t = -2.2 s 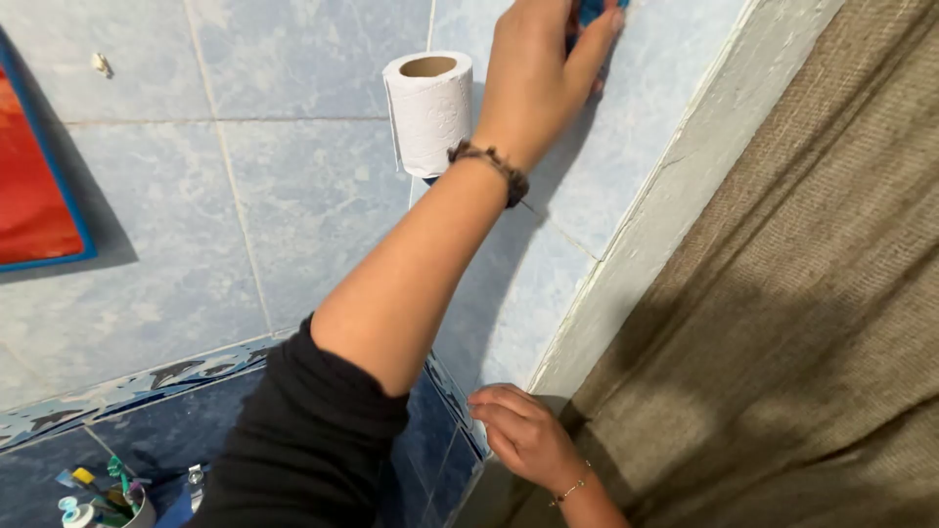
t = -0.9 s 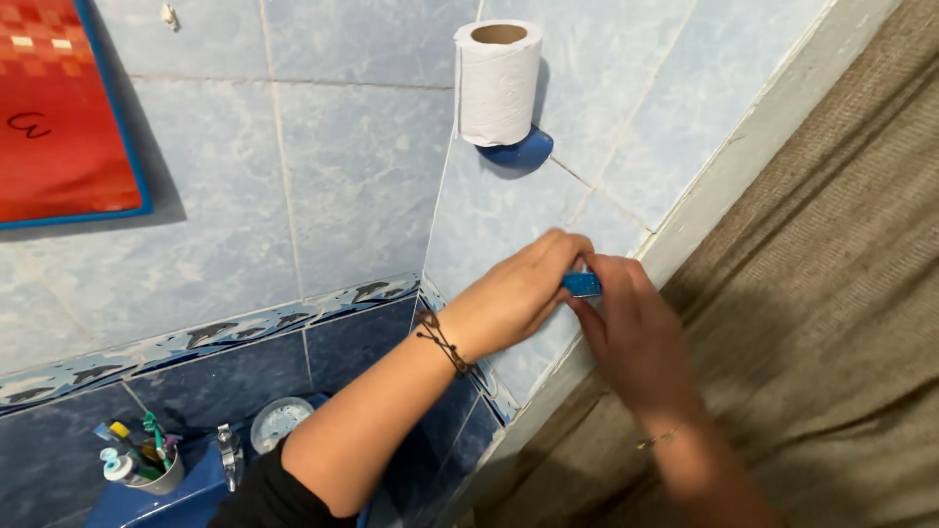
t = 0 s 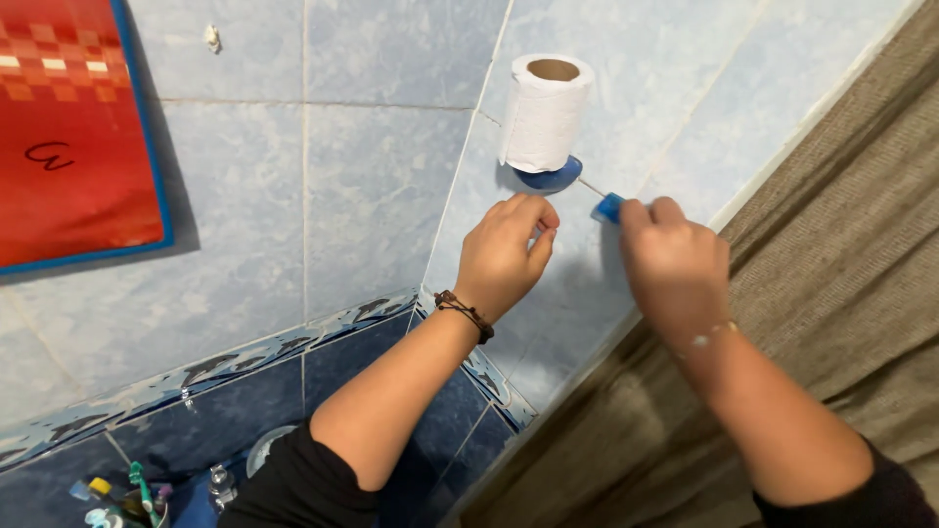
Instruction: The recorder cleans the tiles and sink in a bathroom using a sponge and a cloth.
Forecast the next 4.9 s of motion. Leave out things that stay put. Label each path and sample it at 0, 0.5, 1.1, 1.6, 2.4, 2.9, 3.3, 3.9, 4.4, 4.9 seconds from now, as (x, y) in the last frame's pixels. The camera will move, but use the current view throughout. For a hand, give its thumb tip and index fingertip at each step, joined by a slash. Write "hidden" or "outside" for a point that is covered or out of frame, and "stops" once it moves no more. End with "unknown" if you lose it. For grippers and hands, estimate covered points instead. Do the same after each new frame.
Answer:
small blue scrub brush: (613, 210) (605, 213) (586, 198) (603, 202) (585, 187) (573, 202) (585, 246) (574, 271) (565, 274) (573, 286)
left hand: (552, 232)/(551, 224) (560, 232)/(571, 190) (550, 221)/(556, 188) (551, 222)/(561, 189) (546, 227)/(557, 192) (556, 231)/(562, 193) (558, 248)/(568, 201) (561, 281)/(563, 267) (572, 281)/(549, 280) (569, 292)/(567, 283)
right hand: (628, 223)/(630, 224) (622, 222)/(628, 234) (596, 215)/(604, 215) (609, 219)/(621, 224) (605, 196)/(590, 188) (593, 200)/(576, 192) (617, 237)/(616, 232) (584, 275)/(596, 285) (556, 323)/(578, 281) (622, 353)/(621, 330)

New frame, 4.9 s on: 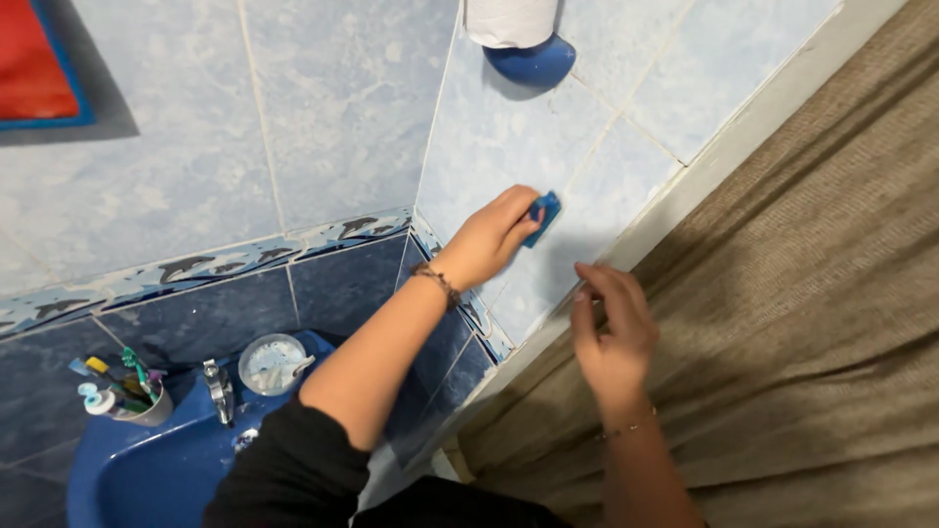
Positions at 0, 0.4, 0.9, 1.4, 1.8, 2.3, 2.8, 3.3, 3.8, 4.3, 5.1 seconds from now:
small blue scrub brush: (543, 216) (545, 222) (544, 219) (549, 202) (524, 233) (523, 240) (501, 275) (486, 311) (485, 317) (488, 326) (490, 331)
left hand: (537, 222)/(536, 213) (541, 232)/(541, 218) (555, 228)/(540, 212) (558, 217)/(545, 201) (534, 246)/(522, 232) (531, 255)/(517, 247) (512, 290)/(500, 282) (497, 319)/(485, 313) (495, 327)/(483, 322) (497, 333)/(488, 332) (492, 345)/(484, 333)
right hand: (583, 290)/(582, 264) (584, 290)/(579, 270) (580, 293)/(572, 276) (577, 295)/(569, 278) (579, 295)/(568, 280) (579, 294)/(565, 278) (577, 295)/(563, 283) (578, 293)/(565, 281) (579, 291)/(565, 280) (576, 290)/(562, 277) (570, 285)/(556, 279)

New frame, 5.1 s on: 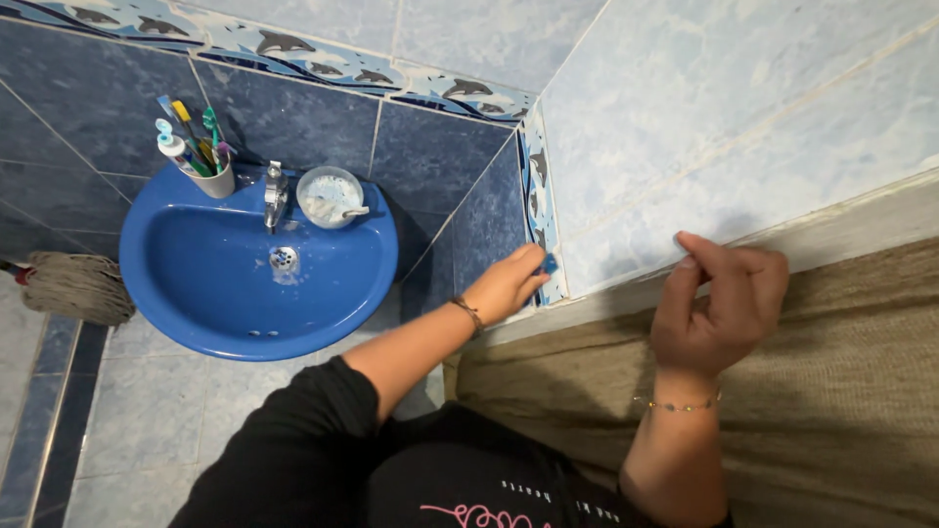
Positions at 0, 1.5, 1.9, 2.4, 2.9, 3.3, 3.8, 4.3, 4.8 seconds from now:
small blue scrub brush: (547, 265) (554, 263) (550, 271) (554, 230) (553, 209) (552, 194) (552, 179) (547, 163) (543, 147)
left hand: (542, 280)/(540, 265) (566, 256)/(552, 265) (564, 260)/(555, 267) (567, 223)/(558, 231) (566, 202)/(558, 211) (565, 188)/(559, 196) (564, 174)/(556, 185) (559, 156)/(549, 167) (555, 138)/(547, 149)
right hand: (694, 256)/(683, 241) (626, 290)/(618, 269) (589, 285)/(580, 259) (577, 291)/(572, 267) (577, 287)/(569, 272) (573, 292)/(563, 276) (566, 298)/(565, 273) stops

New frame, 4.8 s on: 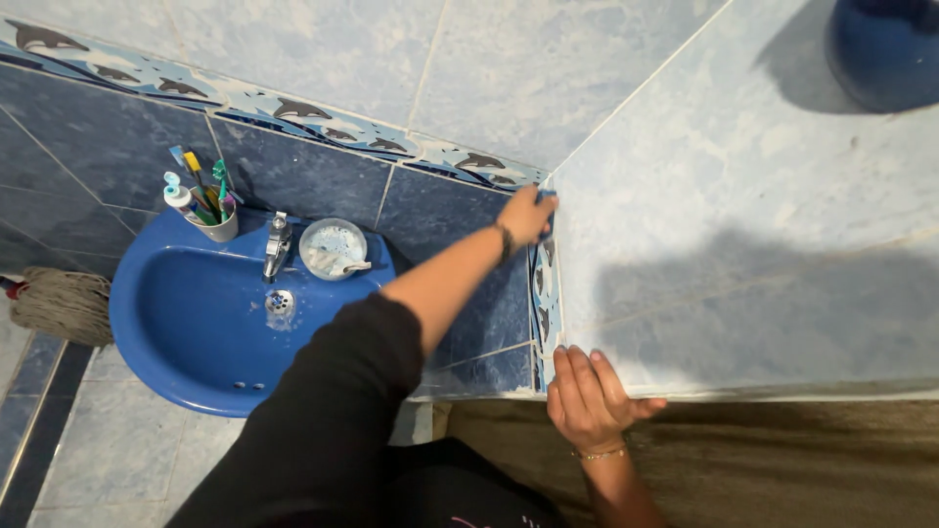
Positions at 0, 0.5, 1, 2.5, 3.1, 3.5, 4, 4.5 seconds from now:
small blue scrub brush: (546, 205) (547, 185) (549, 194) (525, 319) (522, 337) (511, 323) (539, 319) (550, 282)
left hand: (557, 199)/(550, 208) (559, 180)/(550, 189) (557, 194)/(542, 199) (535, 326)/(528, 324) (534, 344)/(524, 341) (522, 331)/(512, 327) (548, 332)/(541, 325) (556, 296)/(550, 288)
right hand: (562, 371)/(559, 346) (563, 373)/(562, 348) (564, 376)/(563, 354) (583, 395)/(569, 379) (586, 393)/(571, 380) (584, 393)/(570, 380) (583, 395)/(569, 378) (600, 395)/(588, 381)

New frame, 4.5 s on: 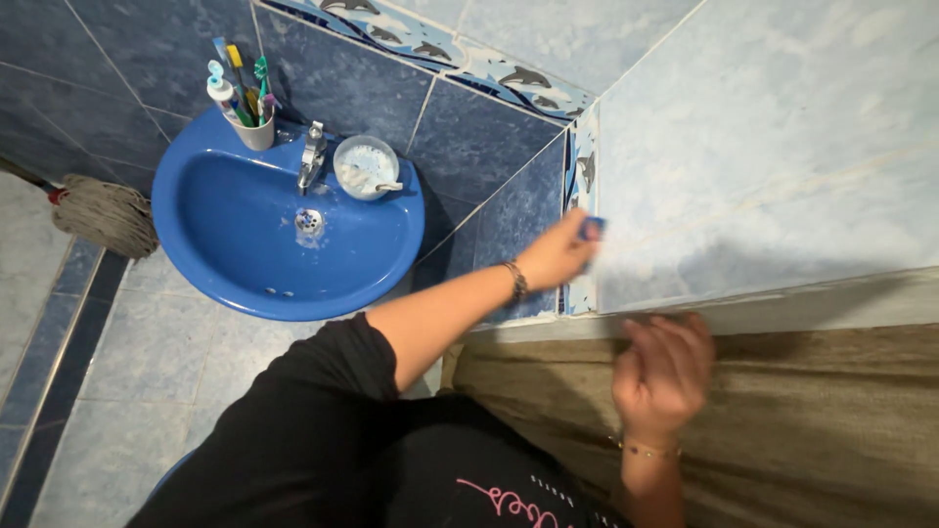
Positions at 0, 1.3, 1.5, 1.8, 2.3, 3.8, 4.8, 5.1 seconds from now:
small blue scrub brush: (591, 230) (586, 198) (600, 180) (593, 182) (598, 137) (561, 164) (561, 203) (563, 226)
left hand: (595, 246)/(590, 237) (598, 210)/(587, 205) (610, 196)/(600, 191) (604, 196)/(595, 192) (601, 147)/(595, 135) (566, 172)/(558, 171) (572, 209)/(567, 209) (574, 233)/(566, 232)
right hand: (641, 340)/(630, 326) (650, 312)/(652, 279) (652, 316)/(648, 288) (653, 316)/(646, 293) (658, 319)/(651, 295) (657, 323)/(649, 299) stops

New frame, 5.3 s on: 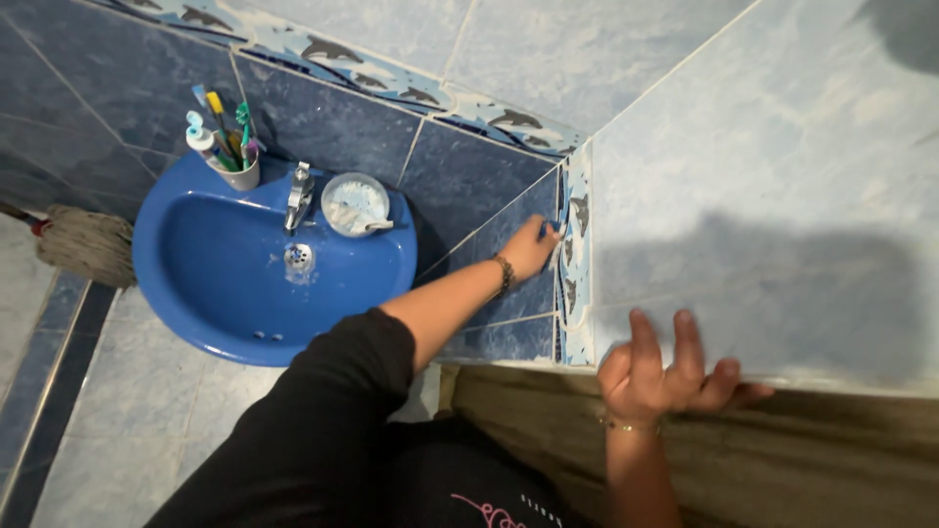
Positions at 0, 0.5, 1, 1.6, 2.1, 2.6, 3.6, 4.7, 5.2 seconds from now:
small blue scrub brush: (549, 230) (545, 250) (548, 263) (535, 287) (511, 295) (510, 305) (615, 308) (652, 309) (774, 256)
left hand: (558, 235)/(549, 235) (555, 255)/(547, 256) (558, 272)/(550, 269) (533, 293)/(530, 285) (513, 299)/(514, 292) (510, 309)/(509, 304) (602, 324)/(606, 308) (650, 318)/(654, 305) (745, 273)/(760, 255)
right hand: (632, 339)/(631, 319) (636, 353)/(633, 324) (631, 357)/(632, 325) (624, 356)/(619, 328) (623, 349)/(616, 321) (619, 348)/(609, 319) (640, 361)/(671, 330) (655, 379)/(701, 351) (659, 380)/(696, 356)

